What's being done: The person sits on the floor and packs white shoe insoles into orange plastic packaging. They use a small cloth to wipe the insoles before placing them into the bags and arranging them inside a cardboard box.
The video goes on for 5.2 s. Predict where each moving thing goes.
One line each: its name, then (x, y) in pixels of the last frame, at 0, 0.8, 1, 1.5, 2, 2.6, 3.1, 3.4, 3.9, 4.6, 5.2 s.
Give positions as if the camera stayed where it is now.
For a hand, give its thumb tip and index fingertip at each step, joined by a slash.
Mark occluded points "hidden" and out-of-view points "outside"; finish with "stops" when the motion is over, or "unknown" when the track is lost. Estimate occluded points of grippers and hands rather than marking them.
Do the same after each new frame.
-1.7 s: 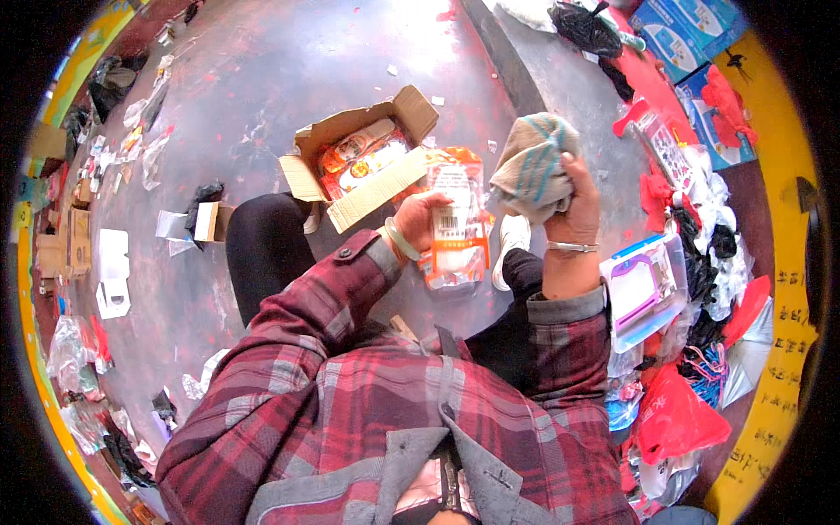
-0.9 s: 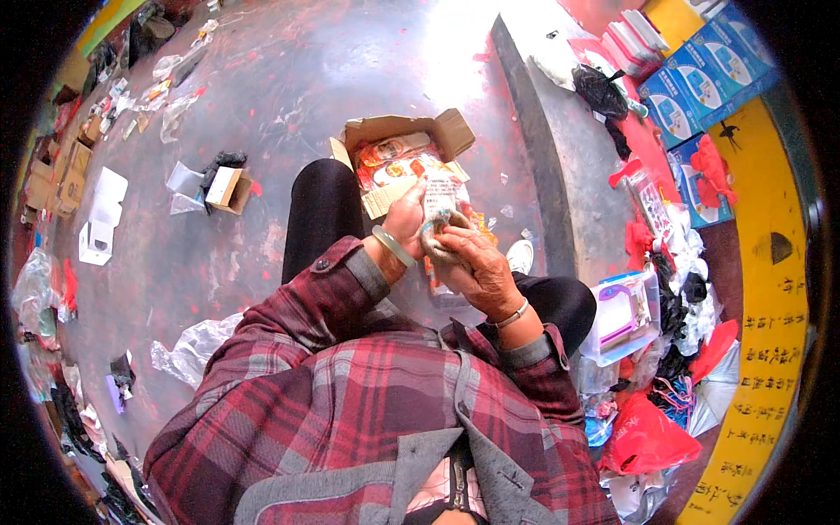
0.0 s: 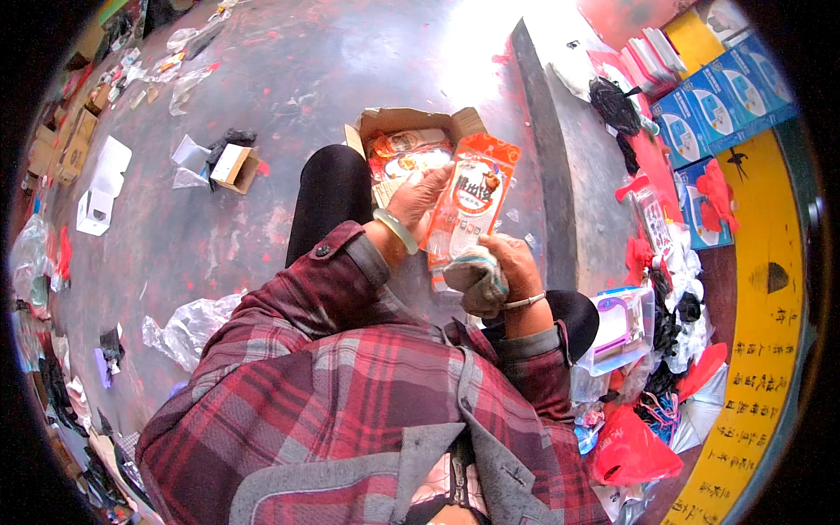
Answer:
grey cloth with blue stripes: (476, 280) (544, 225) (519, 189) (439, 241) (426, 236) (430, 234) (441, 246) (443, 253) (466, 281) (474, 280) (477, 284)
orange insole packet: (472, 199) (451, 187) (471, 215) (424, 181) (374, 135) (379, 141) (374, 153) (381, 153) stops
left hand: (454, 164)/(469, 171) (440, 174)/(461, 172) (458, 190)/(482, 197) (417, 166)/(435, 165) (371, 139)/(370, 132) (385, 151)/(380, 141) (390, 172)/(388, 162) (447, 161)/(449, 155) (441, 282)/(438, 279) (467, 268)/(463, 261) (481, 266)/(478, 251)
right hand: (481, 241)/(473, 243) (574, 190)/(555, 188) (532, 186)/(535, 166) (449, 250)/(439, 230) (443, 249)/(437, 231) (445, 246)/(438, 229) (456, 254)/(446, 241) (457, 269)/(444, 254) (479, 300)/(467, 287) (479, 300)/(476, 286) (482, 297)/(475, 283)

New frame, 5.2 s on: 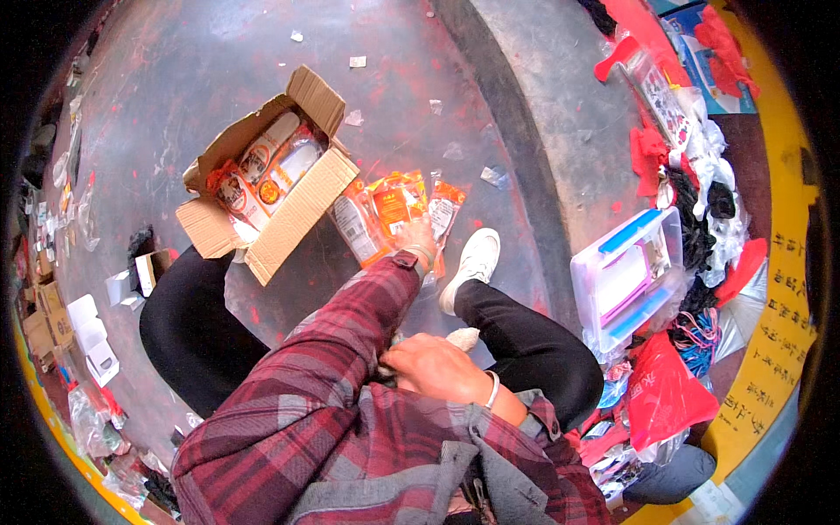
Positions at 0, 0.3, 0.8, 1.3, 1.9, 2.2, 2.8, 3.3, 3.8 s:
grey cloth with blue stripes: (390, 361) (373, 368) (362, 422) (324, 224) (288, 362) (357, 369) (383, 322) (408, 326) (350, 227)
orange insole packet: (440, 218) (449, 217) (341, 313) (282, 395) (197, 319) (197, 290) (276, 298) (219, 342) (314, 391)
left hand: (435, 235)/(425, 215) (431, 231)/(430, 223) (340, 275)/(380, 226) (296, 271)/(356, 254) (220, 216)/(261, 193) (229, 211)/(258, 179) (250, 228)/(276, 175) (247, 227)/(304, 191) (320, 246)/(379, 238)
right hand: (401, 379)/(387, 361) (393, 388)/(375, 370) (387, 417)/(358, 389) (358, 246)/(336, 181) (327, 376)/(287, 371) (317, 347)/(330, 300) (366, 266)/(363, 266) (399, 270)/(389, 253) (377, 247)/(354, 196)

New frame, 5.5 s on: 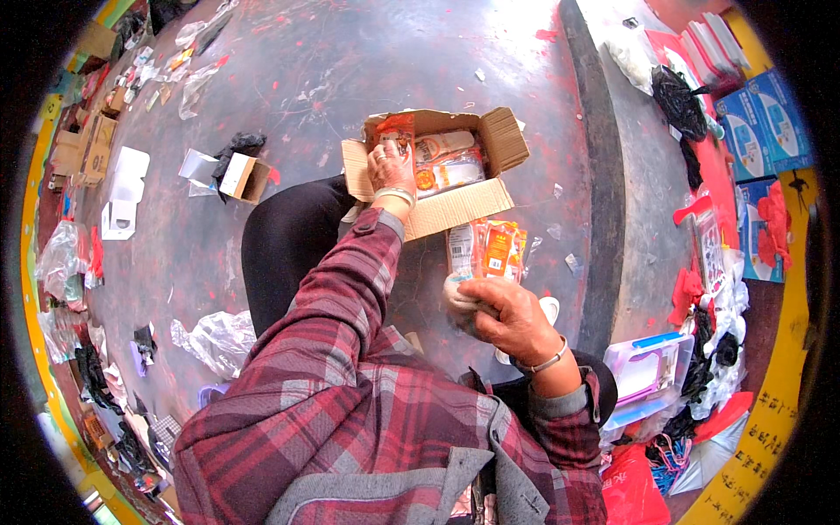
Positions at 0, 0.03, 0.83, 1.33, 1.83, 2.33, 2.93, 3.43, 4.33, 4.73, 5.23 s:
grey cloth with blue stripes: (458, 302) (457, 302) (467, 304) (468, 342) (490, 346) (502, 325) (517, 330) (650, 300) (504, 270) (539, 350) (576, 253)
orange insole packet: (461, 249) (461, 249) (461, 249) (461, 249) (461, 249) (456, 248) (467, 245) (575, 299) (544, 225) (534, 224) (551, 310)
left hand: (402, 153)/(387, 144) (406, 156)/(392, 141) (412, 165)/(397, 147) (446, 156)/(441, 150) (455, 266)/(447, 273) (458, 263)/(451, 263) (458, 262)/(459, 256) (534, 302)/(563, 259) (499, 186)/(538, 197) (501, 183)/(513, 160) (535, 240)/(555, 254)
right hand: (481, 315)/(467, 291) (480, 316)/(466, 292) (489, 319)/(477, 295) (484, 363)/(474, 355) (498, 370)/(495, 365) (502, 359)/(503, 352) (531, 346)/(524, 332) (679, 309)/(682, 280) (506, 301)/(497, 271) (573, 363)/(543, 333) (589, 261)/(604, 224)

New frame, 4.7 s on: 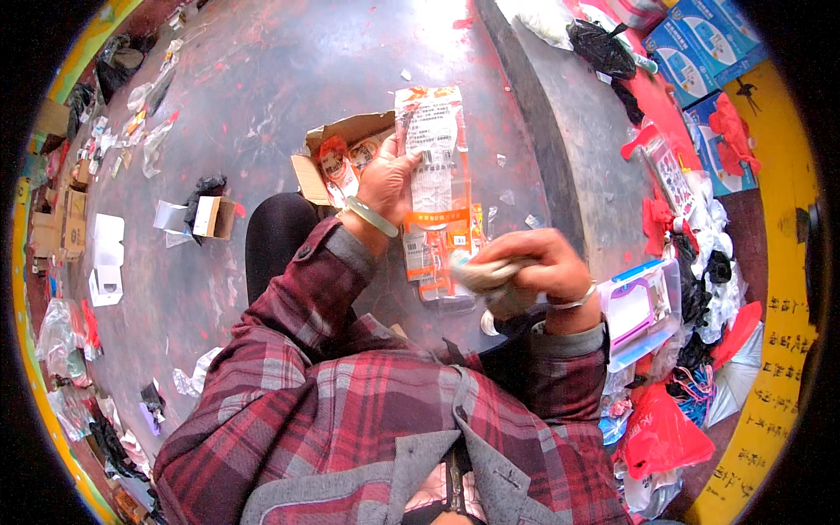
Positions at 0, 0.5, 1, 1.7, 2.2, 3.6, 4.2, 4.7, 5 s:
grey cloth with blue stripes: (488, 278) (499, 184) (462, 178) (411, 275) (412, 266) (557, 236) (539, 233) (584, 216) (550, 189)
orange insole packet: (436, 157) (452, 206) (448, 204) (320, 140) (394, 152) (384, 161) stops
orange insole packet: (417, 253) (417, 253) (417, 253) (417, 253) (417, 253) (417, 253) (454, 187) (518, 212) (505, 242)
left hand: (419, 147)/(428, 127) (460, 185)/(485, 194) (434, 156)/(479, 164) (316, 118)/(321, 115) (403, 150)/(402, 153) (408, 268)/(403, 266) (428, 255)/(424, 249) (493, 191)/(522, 208) (493, 203)/(519, 223)
right hand: (526, 283)/(487, 261) (512, 186)/(518, 152) (479, 195)/(474, 160) (435, 284)/(415, 265) (434, 279)/(417, 259) (588, 231)/(579, 207) (572, 223)/(562, 203) (614, 209)/(611, 189) (553, 199)/(561, 168)

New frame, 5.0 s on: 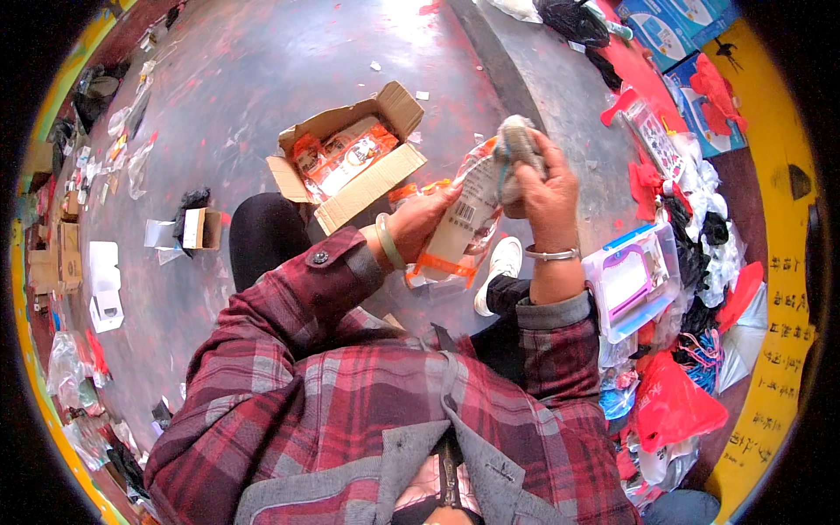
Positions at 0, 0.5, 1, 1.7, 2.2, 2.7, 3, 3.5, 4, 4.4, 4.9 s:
grey cloth with blue stripes: (517, 157) (406, 181) (433, 257) (464, 242) (501, 151) (402, 195) (390, 247) stops
orange insole packet: (466, 214) (394, 139) (375, 135) (395, 161) (412, 171) (383, 153) (333, 148) (311, 157) stops
left hand: (459, 179)/(491, 196) (378, 133)/(431, 130) (367, 110)/(405, 105) (393, 122)/(431, 125) (417, 152)/(443, 161) (391, 145)/(417, 145) (338, 142)/(347, 132) (308, 156)/(313, 149) (312, 160)/(301, 167) (333, 167)/(321, 152) (335, 160)/(318, 147)
right hand: (521, 167)/(526, 134) (419, 213)/(399, 181) (429, 204)/(415, 200) (459, 186)/(448, 198) (531, 137)/(521, 115) (420, 216)/(401, 188) (413, 249)/(389, 231) stops

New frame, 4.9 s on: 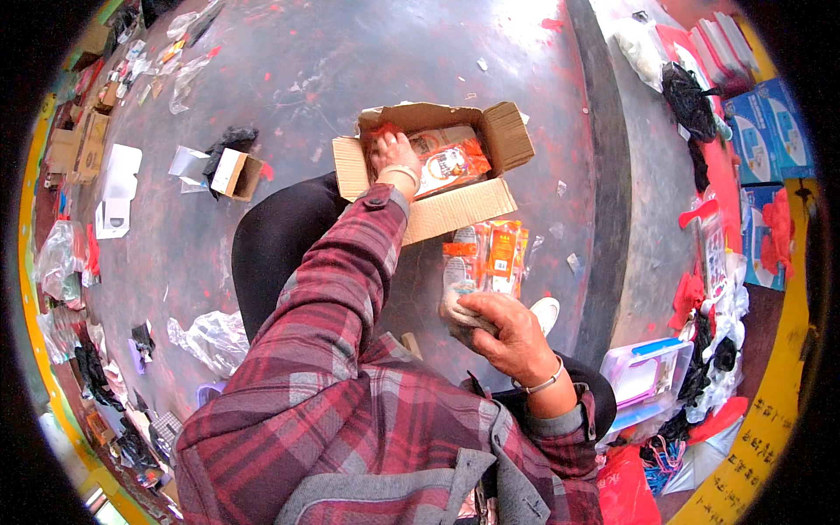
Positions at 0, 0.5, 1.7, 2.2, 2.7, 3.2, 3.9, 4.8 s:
grey cloth with blue stripes: (459, 312) (464, 315) (451, 360) (480, 368) (502, 356) (492, 366) (599, 309) (511, 310)
orange insole packet: (458, 272) (458, 272) (458, 272) (458, 272) (453, 280) (475, 249) (549, 309) (530, 214)
left hand: (412, 156)/(397, 133) (418, 156)/(400, 131) (433, 170)/(418, 162) (451, 276)/(446, 275) (459, 281)/(457, 278) (475, 268)/(474, 267) (565, 289)/(584, 285) (511, 201)/(549, 220)
right hand: (480, 330)/(469, 302) (485, 336)/(474, 307) (470, 382)/(457, 372) (489, 390)/(486, 384) (502, 386)/(500, 376) (500, 391)/(493, 382) (609, 317)/(627, 288) (526, 333)/(515, 297)

